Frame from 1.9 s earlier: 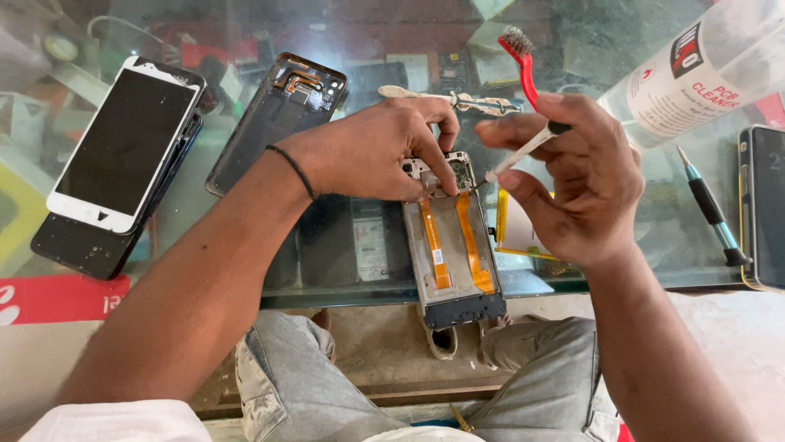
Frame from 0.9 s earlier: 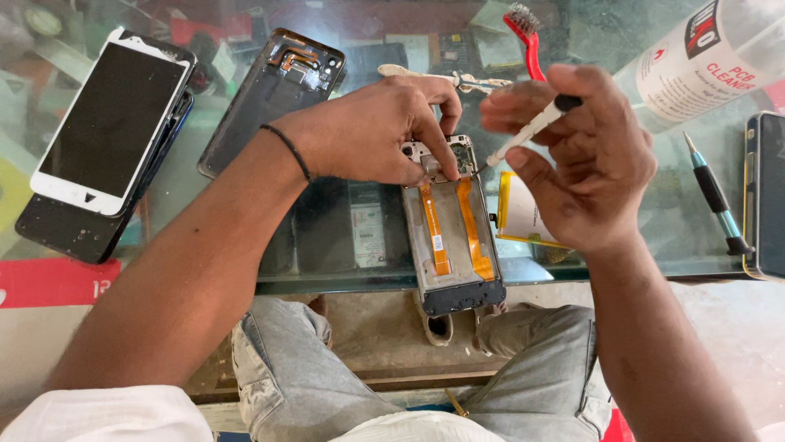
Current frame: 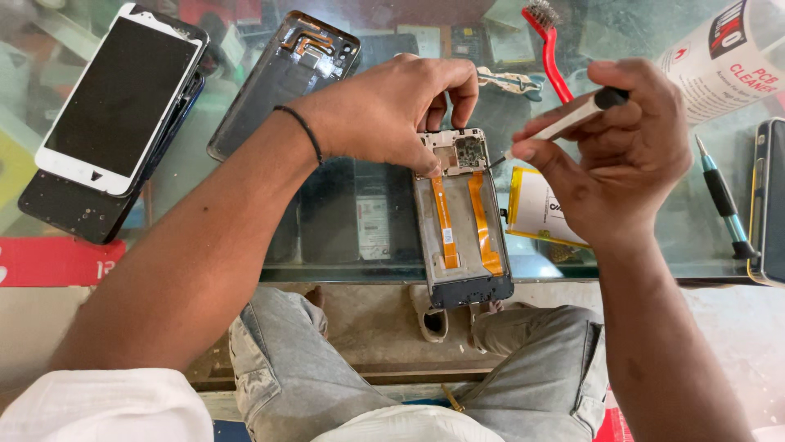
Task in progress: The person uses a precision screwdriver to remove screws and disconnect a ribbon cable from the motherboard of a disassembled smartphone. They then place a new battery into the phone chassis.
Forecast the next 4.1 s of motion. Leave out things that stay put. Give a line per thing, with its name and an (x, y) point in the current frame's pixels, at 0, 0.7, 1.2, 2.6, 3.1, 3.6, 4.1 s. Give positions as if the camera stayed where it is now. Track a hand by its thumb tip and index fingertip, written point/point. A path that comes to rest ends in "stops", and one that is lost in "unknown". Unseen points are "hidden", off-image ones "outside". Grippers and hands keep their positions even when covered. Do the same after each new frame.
white precision screwdriver with black cap: (564, 124) (559, 126) (559, 132) (556, 138) (557, 146) (561, 148) (548, 121)
left hand: (429, 171)/(451, 121) (431, 174)/(453, 123) (434, 174)/(451, 122) (434, 175)/(446, 134) stops
right hand: (523, 141)/(604, 68) (521, 140)/(596, 64) (515, 147)/(601, 79) (520, 145)/(585, 124) (522, 152)/(591, 127) (513, 171)/(594, 129) (520, 131)/(579, 79)

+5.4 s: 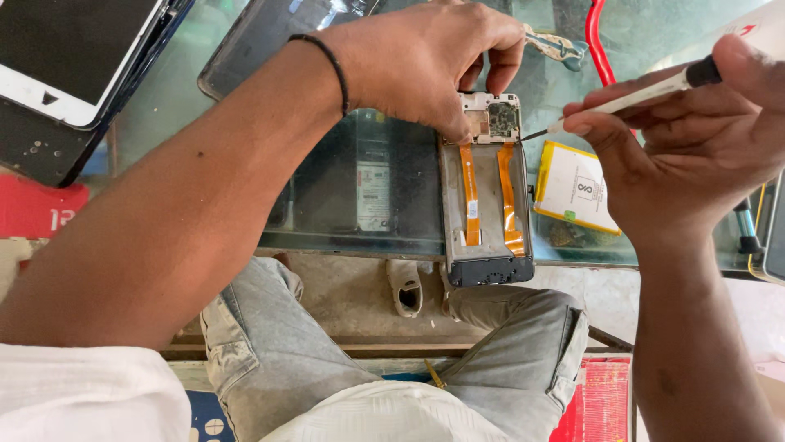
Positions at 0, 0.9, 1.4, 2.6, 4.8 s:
white precision screwdriver with black cap: (626, 102) (625, 98) (603, 101) (720, 95) (702, 137)
left hand: (462, 140)/(481, 87) (460, 145)/(485, 86) (464, 138)/(484, 85) (458, 133)/(484, 81) outside
right hand: (583, 116)/(708, 55) (562, 129)/(727, 64) (553, 126)/(710, 64) (616, 110)/outside (729, 165)/(698, 157)

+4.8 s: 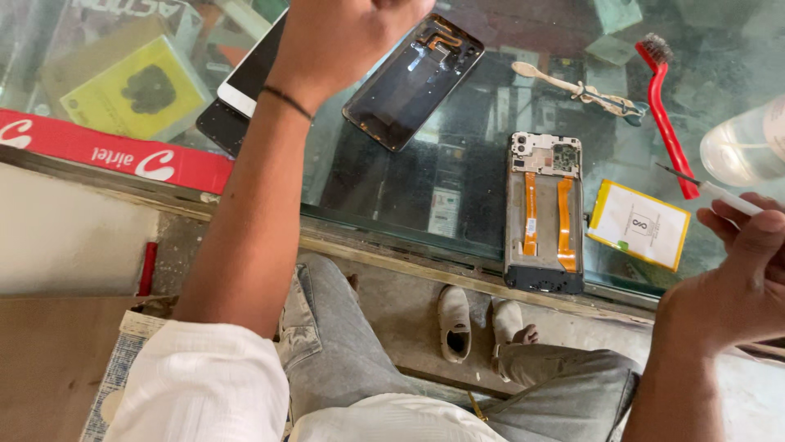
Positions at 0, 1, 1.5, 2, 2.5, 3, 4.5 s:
white precision screwdriver with black cap: (740, 203) (755, 221) (759, 235) (740, 227) (708, 229) (675, 233) (667, 233)
left hand: (397, 18)/(377, 28) (464, 231)/(466, 219) (470, 201)/(473, 204) (531, 93)/(523, 91) (565, 167)/(564, 129) (571, 175)/(587, 92) (562, 181)/(596, 92)
right hand: (765, 228)/(738, 220) (773, 232)/(772, 226) (767, 242)/outside (744, 236)/outside (695, 235)/(748, 241) (681, 235)/(730, 249) (670, 236)/(733, 246)

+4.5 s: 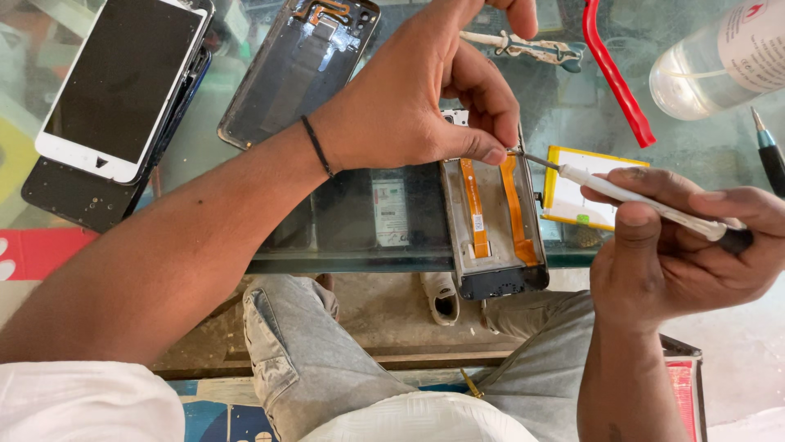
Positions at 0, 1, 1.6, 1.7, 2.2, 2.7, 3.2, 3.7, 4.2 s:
white precision screwdriver with black cap: (632, 198) (582, 182) (578, 186) (569, 187) (549, 186) (548, 187) (544, 187) stops
left hand: (501, 155)/(523, 32) (456, 144)/(467, 110) (464, 146)/(470, 113) (463, 148)/(471, 113) stops
right hand: (636, 204)/(709, 202) (583, 187)/(638, 189) (579, 189)/(636, 192) (570, 190)/(628, 193) (536, 187)/(594, 194) (532, 187)/(592, 196) (535, 191)/(588, 197) (531, 189)/(587, 198) (532, 197)/(581, 204)

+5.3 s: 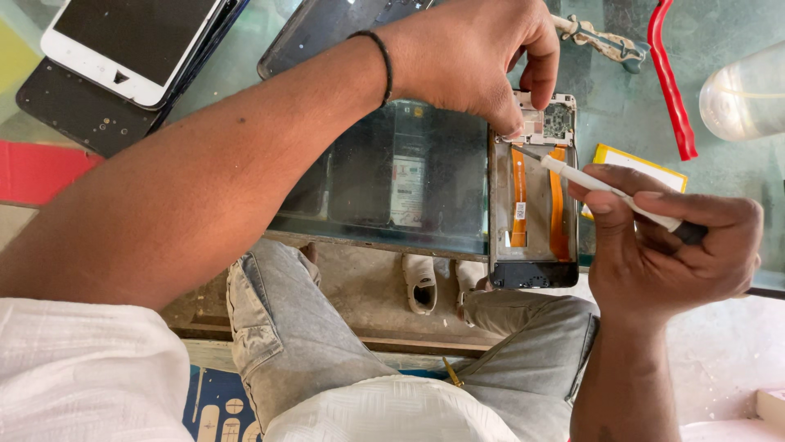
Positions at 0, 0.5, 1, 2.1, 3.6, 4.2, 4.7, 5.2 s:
white precision screwdriver with black cap: (606, 189) (605, 186) (604, 186) (602, 187) (616, 93) (601, 96) (590, 83) (603, 98)
left hand: (514, 139)/(527, 106) (514, 138)/(526, 106) (515, 138)/(525, 108) (514, 138)/(524, 108) (510, 126)/(524, 106) (510, 127)/(534, 116) (509, 130)/(526, 103) (508, 116)/(537, 93)
right hand: (600, 198)/(655, 206) (601, 184)/(654, 200) (599, 184)/(653, 197) (597, 182)/(651, 199) (583, 106)/(650, 60) (582, 96)/(635, 23) (555, 100)/(639, 10) (563, 100)/(639, 36)

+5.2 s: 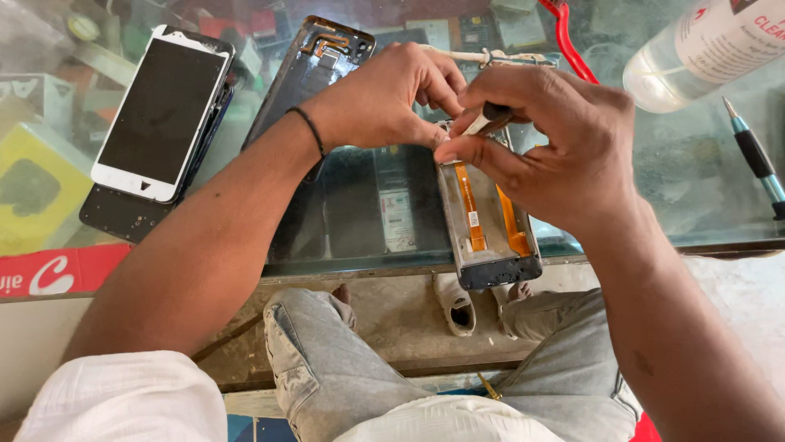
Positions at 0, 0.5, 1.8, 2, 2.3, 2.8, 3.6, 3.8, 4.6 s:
white precision screwdriver with black cap: (473, 129) (471, 114) (460, 117) (463, 117) (464, 109) (480, 120) (475, 123) (479, 125) (715, 145)
left hand: (446, 149)/(465, 126) (447, 148)/(449, 129) (441, 151)/(456, 130) (445, 151)/(450, 127) (444, 151)/(458, 127) (441, 147)/(460, 126) (456, 154)/(465, 128) (465, 158)/(467, 129) (460, 132)/(479, 117)
right hand: (452, 135)/(472, 86) (452, 125)/(457, 77) (443, 132)/(487, 67) (460, 119)/(497, 61) (454, 116)/(493, 65) (454, 132)/(518, 73) (450, 146)/(519, 91) (453, 144)/(532, 88) (687, 165)/(756, 131)

